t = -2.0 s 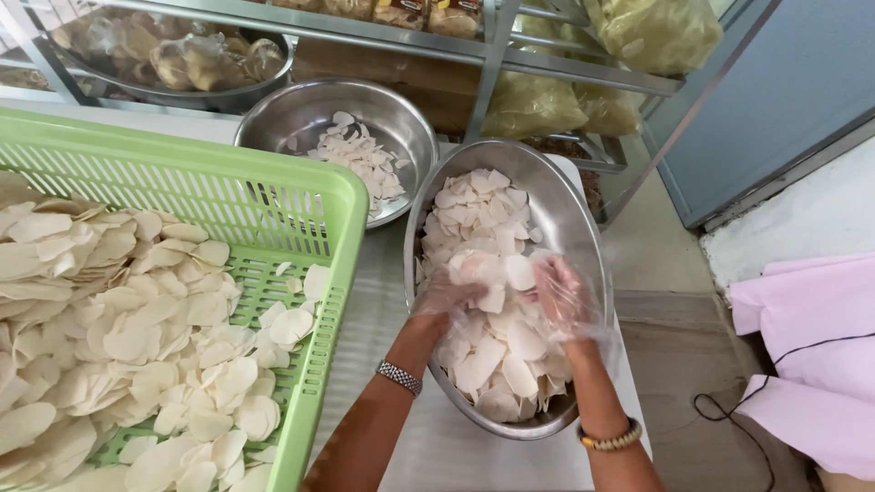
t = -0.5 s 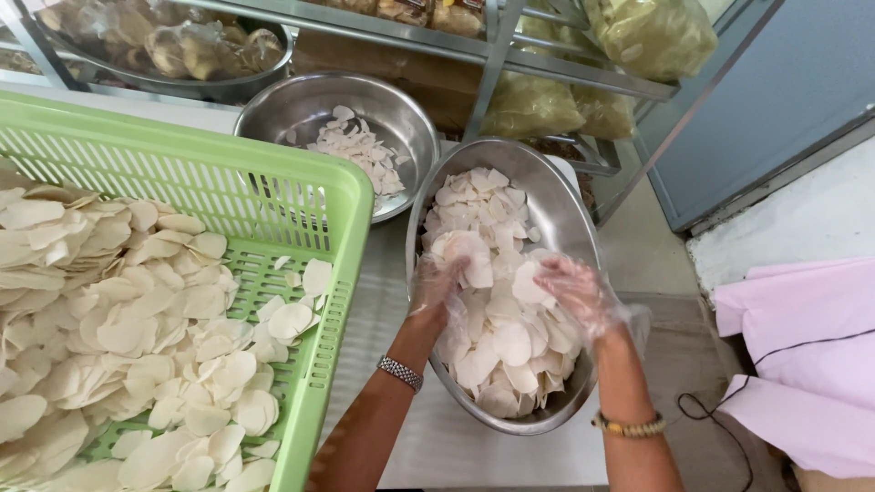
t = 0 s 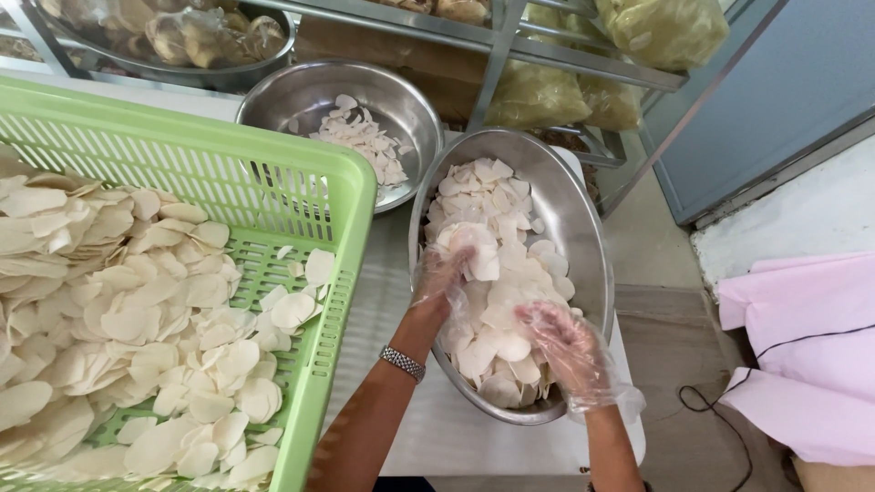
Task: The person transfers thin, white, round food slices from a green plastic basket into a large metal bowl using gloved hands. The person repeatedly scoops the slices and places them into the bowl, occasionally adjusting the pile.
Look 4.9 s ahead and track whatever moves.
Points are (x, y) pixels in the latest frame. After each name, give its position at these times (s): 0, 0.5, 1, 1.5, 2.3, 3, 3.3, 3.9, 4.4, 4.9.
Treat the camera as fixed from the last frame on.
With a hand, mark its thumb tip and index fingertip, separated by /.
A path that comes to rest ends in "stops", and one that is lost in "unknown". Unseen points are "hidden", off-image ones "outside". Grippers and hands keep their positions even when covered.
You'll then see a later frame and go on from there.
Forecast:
left hand: (473, 250)/(463, 245) (470, 248)/(453, 256) (465, 250)/(459, 247) (462, 250)/(453, 247) (455, 244)/(452, 246) (463, 239)/(457, 234) (460, 235)/(468, 238) (496, 261)/(479, 250) (484, 247)/(468, 254) (469, 251)/(462, 252)
right hand: (541, 334)/(530, 313) (588, 327)/(558, 308) (507, 317)/(508, 285) (504, 319)/(503, 297) (521, 167)/(527, 148) (473, 265)/(481, 240) (481, 260)/(484, 245) (511, 247)/(516, 239) (525, 241)/(531, 228) (502, 222)/(502, 226)

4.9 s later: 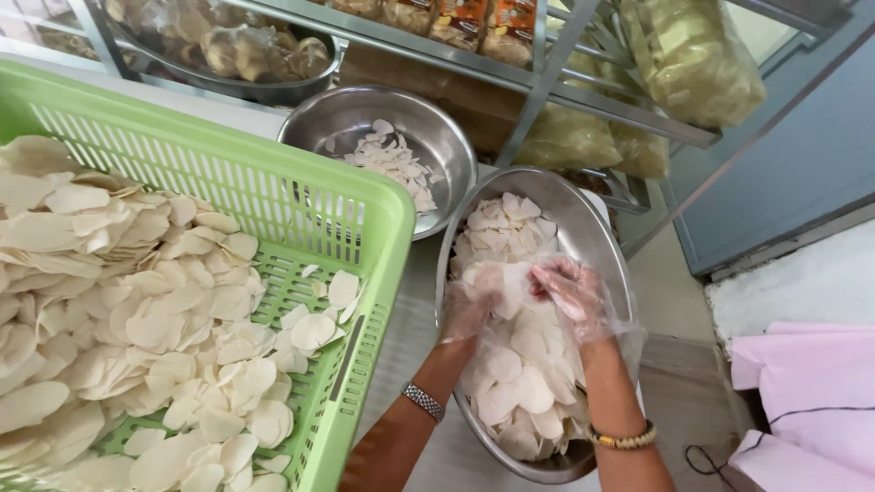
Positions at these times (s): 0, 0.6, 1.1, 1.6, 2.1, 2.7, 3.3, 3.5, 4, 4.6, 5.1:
thin white slice: hidden hidden (521, 295) (525, 308) (519, 303) (526, 298) (529, 299) (525, 313) (523, 308) (538, 304) (527, 302)
left hand: (499, 293)/(491, 293) (498, 284)/(489, 299) (512, 280)/(504, 278) (523, 295)/(507, 278) (514, 289)/(496, 272) (533, 285)/(503, 268) (530, 274)/(481, 271) (550, 282)/(512, 266) (529, 286)/(501, 266) (510, 289)/(483, 273) (526, 279)/(490, 265)
right hand: (536, 268)/(536, 272) (512, 226)/(511, 225) (532, 292)/(540, 287) (522, 316)/(531, 280) (558, 296)/(542, 280) (545, 308)/(543, 298) (538, 304)/(544, 296) (536, 317)/(543, 307) (531, 311)/(535, 307) (551, 298)/(559, 291) (548, 314)/(543, 309)

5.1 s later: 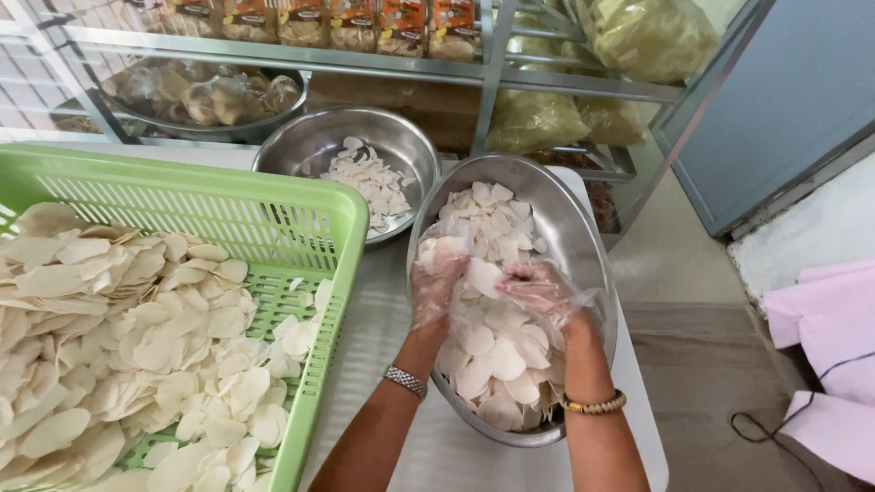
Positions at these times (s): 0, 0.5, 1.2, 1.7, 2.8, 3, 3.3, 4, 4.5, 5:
handful of white slices: (443, 251) (458, 209) (435, 193) (419, 267) (448, 276) (451, 278) (449, 274) (434, 300) (425, 293) (424, 288)
left hand: (477, 254)/(449, 249) (480, 197)/(458, 197) (440, 195)/(426, 195) (433, 299)/(428, 275) (416, 268)/(445, 268) (429, 268)/(454, 264) (417, 265)/(439, 265) (438, 325)/(421, 312) (419, 309)/(415, 289) (418, 298)/(417, 278)
right hand: (505, 284)/(502, 280) (494, 312)/(503, 311) (499, 312)/(504, 310) (490, 258)/(475, 230) (481, 234)/(486, 220) (491, 223)/(494, 219) (495, 218)/(498, 213) (518, 228)/(506, 227) (492, 235)/(496, 246) (489, 251)/(491, 249)

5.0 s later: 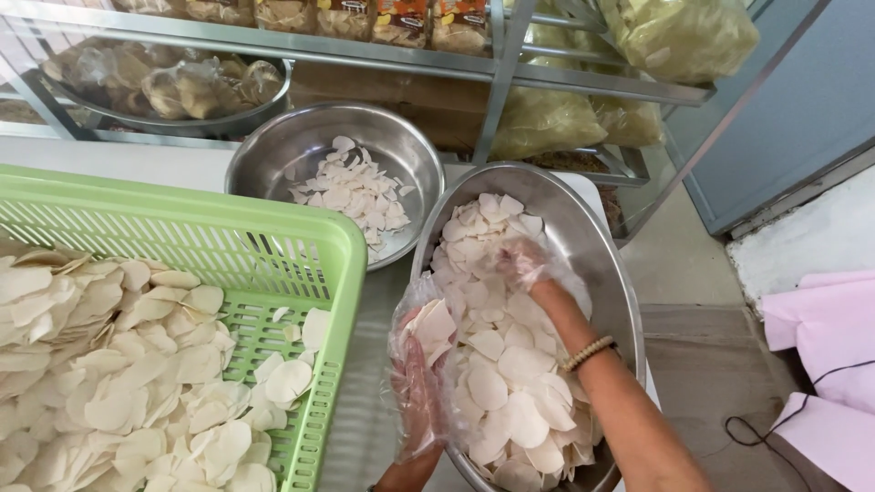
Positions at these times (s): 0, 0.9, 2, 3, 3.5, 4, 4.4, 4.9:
handful of white slices: (432, 328) (436, 327) (435, 327) (434, 333) (447, 320) (476, 316) (485, 309) (481, 322)
left hand: (425, 342)/(423, 315) (425, 339)/(423, 314) (446, 357)/(423, 350) (428, 346)/(431, 314) (424, 328)/(437, 309) (464, 298)/(498, 306) (455, 302)/(484, 299) (472, 305)/(491, 313)
right hand: (497, 268)/(500, 268) (521, 256)/(521, 254) (477, 259)/(478, 254) (472, 184)/(471, 180) (455, 204)/(452, 202) (483, 363)/(481, 336) (526, 327)/(526, 305) (528, 335)/(520, 321)

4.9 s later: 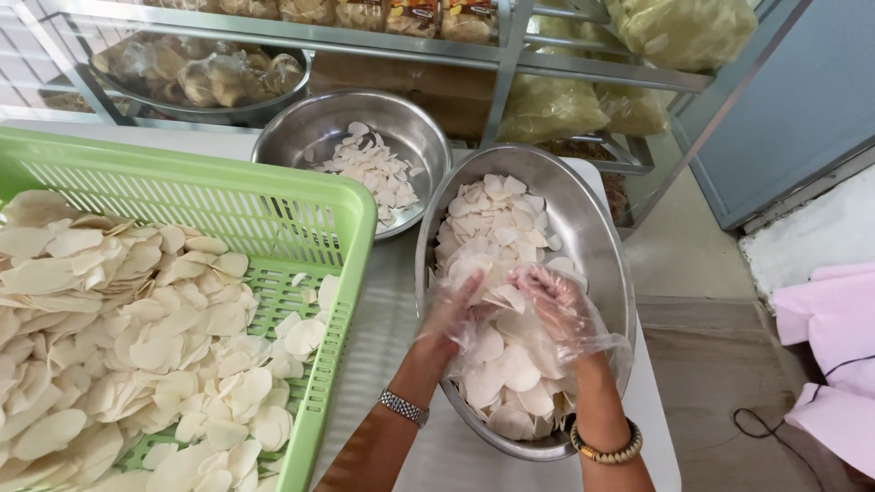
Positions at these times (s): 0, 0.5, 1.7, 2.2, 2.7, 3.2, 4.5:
handful of white slices: (481, 280) (476, 279) (473, 278) (479, 289) (487, 287) (494, 273) (501, 282)
left hand: (473, 263)/(491, 273) (484, 274)/(478, 270) (497, 260)/(466, 265) (501, 270)/(487, 258) (511, 294)/(492, 285) (537, 286)/(516, 263) (488, 272)/(510, 274)
right hand: (522, 286)/(516, 274) (499, 297)/(510, 268) (543, 308)/(537, 262) (527, 294)/(530, 274) (560, 282)/(564, 279) (537, 319)/(549, 304) (508, 293)/(526, 269)

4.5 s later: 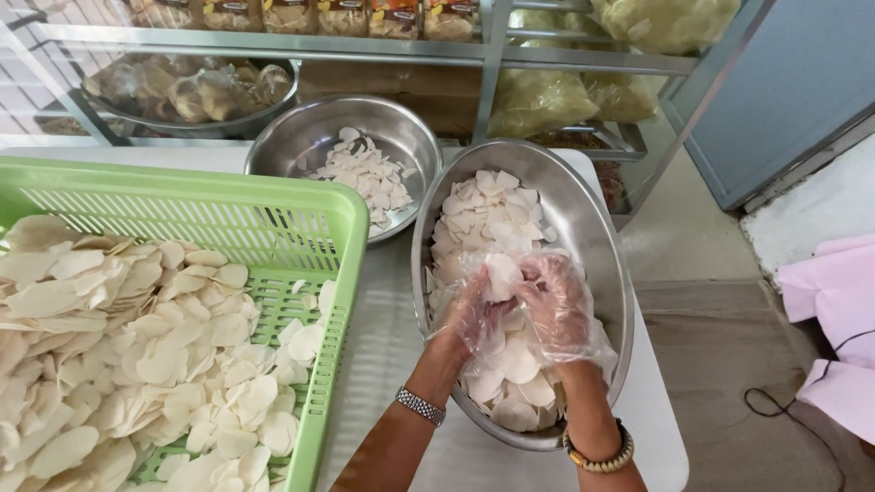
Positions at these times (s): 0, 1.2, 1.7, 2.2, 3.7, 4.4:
handful of white slices: (495, 277) (478, 270) (472, 266) (471, 264) (488, 275) (488, 277)
left hand: (482, 268)/(504, 269) (470, 260)/(469, 257) (477, 264)/(469, 258) (478, 275)/(463, 272) (457, 252)/(494, 262) (476, 262)/(483, 263)
right hand: (502, 288)/(518, 263) (468, 195)/(472, 188) (519, 265)/(526, 249) (503, 289)/(504, 271) (509, 264)/(522, 249) (498, 269)/(498, 266)

